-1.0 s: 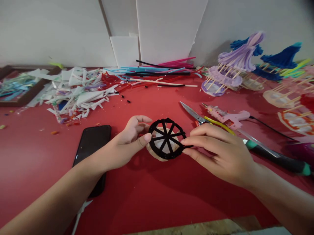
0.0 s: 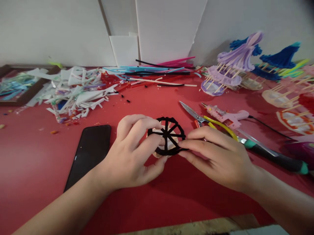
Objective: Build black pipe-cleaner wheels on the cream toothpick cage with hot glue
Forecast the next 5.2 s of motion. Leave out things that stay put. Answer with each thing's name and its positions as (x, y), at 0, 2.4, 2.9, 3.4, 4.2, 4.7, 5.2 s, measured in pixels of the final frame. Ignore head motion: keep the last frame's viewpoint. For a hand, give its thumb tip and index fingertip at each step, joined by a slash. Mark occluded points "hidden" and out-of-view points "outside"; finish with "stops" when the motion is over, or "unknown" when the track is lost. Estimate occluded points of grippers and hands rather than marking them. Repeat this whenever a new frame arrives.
black pipe cleaner: (184, 149) (195, 152) (181, 154) (175, 154) (181, 154) (195, 153) (196, 152)
pink hot glue gun: (226, 116) (256, 102) (237, 159) (231, 166) (240, 160) (240, 133) (216, 119)
right hand: (184, 151)/(180, 148) (245, 109)/(242, 98) (229, 144)/(215, 144) (223, 145)/(213, 147) (231, 141)/(224, 144) (227, 127)/(224, 118) (238, 113)/(221, 107)

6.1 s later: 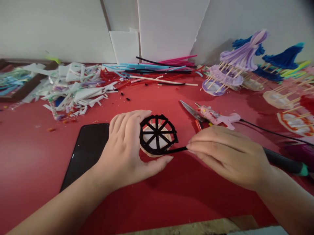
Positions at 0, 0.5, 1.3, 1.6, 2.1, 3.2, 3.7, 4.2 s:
cream toothpick cage with black spoked wheel: (158, 136) (159, 137) (161, 142) (161, 142) (161, 140) (159, 140) stops
black pipe cleaner: (180, 149) (180, 151) (176, 156) (176, 155) (177, 155) (186, 158) (196, 160) (195, 160)
pink hot glue gun: (218, 118) (218, 118) (218, 118) (218, 118) (218, 118) (218, 118) (219, 120) (261, 129)
left hand: (166, 156)/(152, 117) (164, 154)/(154, 118) (169, 163)/(160, 124) (164, 159)/(163, 146) (159, 156)/(161, 156) (161, 157)/(167, 153) (161, 155)/(164, 153) (161, 155)/(163, 152)
right hand: (197, 148)/(188, 150) (194, 149)/(188, 150) (190, 152)/(178, 152) (191, 152)/(178, 153) (191, 152)/(178, 152) (182, 164)/(175, 154) (228, 124)/(218, 113) (233, 133)/(223, 124)

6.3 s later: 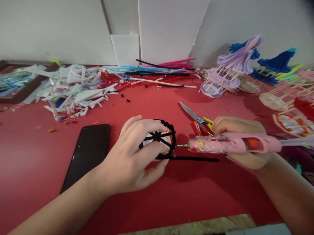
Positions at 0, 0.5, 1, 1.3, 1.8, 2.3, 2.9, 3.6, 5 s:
black pipe cleaner: (195, 159) (195, 159) (195, 159) (195, 159) (195, 160) (195, 160) (194, 160) (179, 156) (192, 150)
pink hot glue gun: hidden hidden (227, 133) (213, 124) (220, 113) (216, 113) (206, 121) stops
yellow-handled scissors: (200, 120) (200, 120) (200, 120) (200, 120) (198, 117) (194, 117) (197, 112) (201, 103) (201, 103)

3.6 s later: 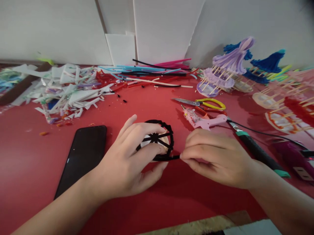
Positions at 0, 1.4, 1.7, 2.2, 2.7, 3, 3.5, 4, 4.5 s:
black pipe cleaner: (177, 157) (190, 151) (189, 151) (185, 148) (192, 156) (190, 155) stops
right hand: (186, 158)/(182, 162) (184, 152)/(183, 156) (183, 154)/(173, 146) (180, 154)/(170, 148) (188, 159)/(176, 139) (202, 129)/(197, 130) (198, 129)/(198, 118) (204, 126)/(196, 123) (207, 132)/(201, 127)

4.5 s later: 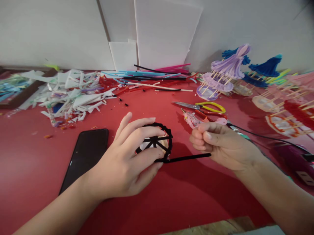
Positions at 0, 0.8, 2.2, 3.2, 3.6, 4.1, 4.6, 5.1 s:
cream toothpick cage with black spoked wheel: (154, 143) (153, 143) (154, 143) (154, 143) (154, 143) (154, 143) (154, 145) (157, 149)
black pipe cleaner: (189, 157) (189, 158) (189, 158) (188, 159) (175, 159) (187, 157) (175, 158) (178, 161)
left hand: (154, 159)/(162, 158) (155, 159)/(162, 158) (155, 159)/(162, 157) (154, 161)/(162, 157) (154, 159)/(162, 158) (152, 162)/(160, 155) (154, 164)/(164, 158) (156, 167)/(167, 167)
right hand: (205, 136)/(200, 130) (198, 131)/(199, 131) (200, 130)/(200, 122) (184, 158)/(180, 149) (189, 159)/(180, 163) (190, 158)/(180, 166) (190, 156)/(180, 160) (188, 156)/(183, 160)

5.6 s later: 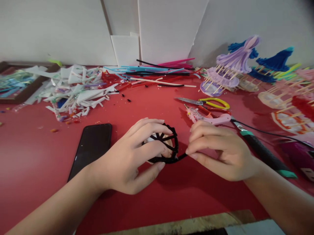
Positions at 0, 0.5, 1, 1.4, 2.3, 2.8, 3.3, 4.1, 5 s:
black pipe cleaner: (182, 157) (188, 149) (187, 143) (188, 143) (185, 154) (183, 154) (182, 153) stops
left hand: (159, 160)/(170, 157) (159, 161)/(172, 160) (158, 161)/(171, 161) (161, 167)/(172, 160) (161, 157)/(167, 151) (160, 155)/(166, 152) (159, 155)/(168, 154) (160, 157)/(166, 157) (159, 154)/(165, 155)
right hand: (193, 152)/(188, 155) (188, 149)/(186, 153) (185, 145)/(173, 137) (185, 148)/(175, 139) (175, 157)/(174, 149) (175, 154)/(171, 150) (181, 156)/(175, 147) (180, 146)/(180, 149) (182, 148)/(183, 151)

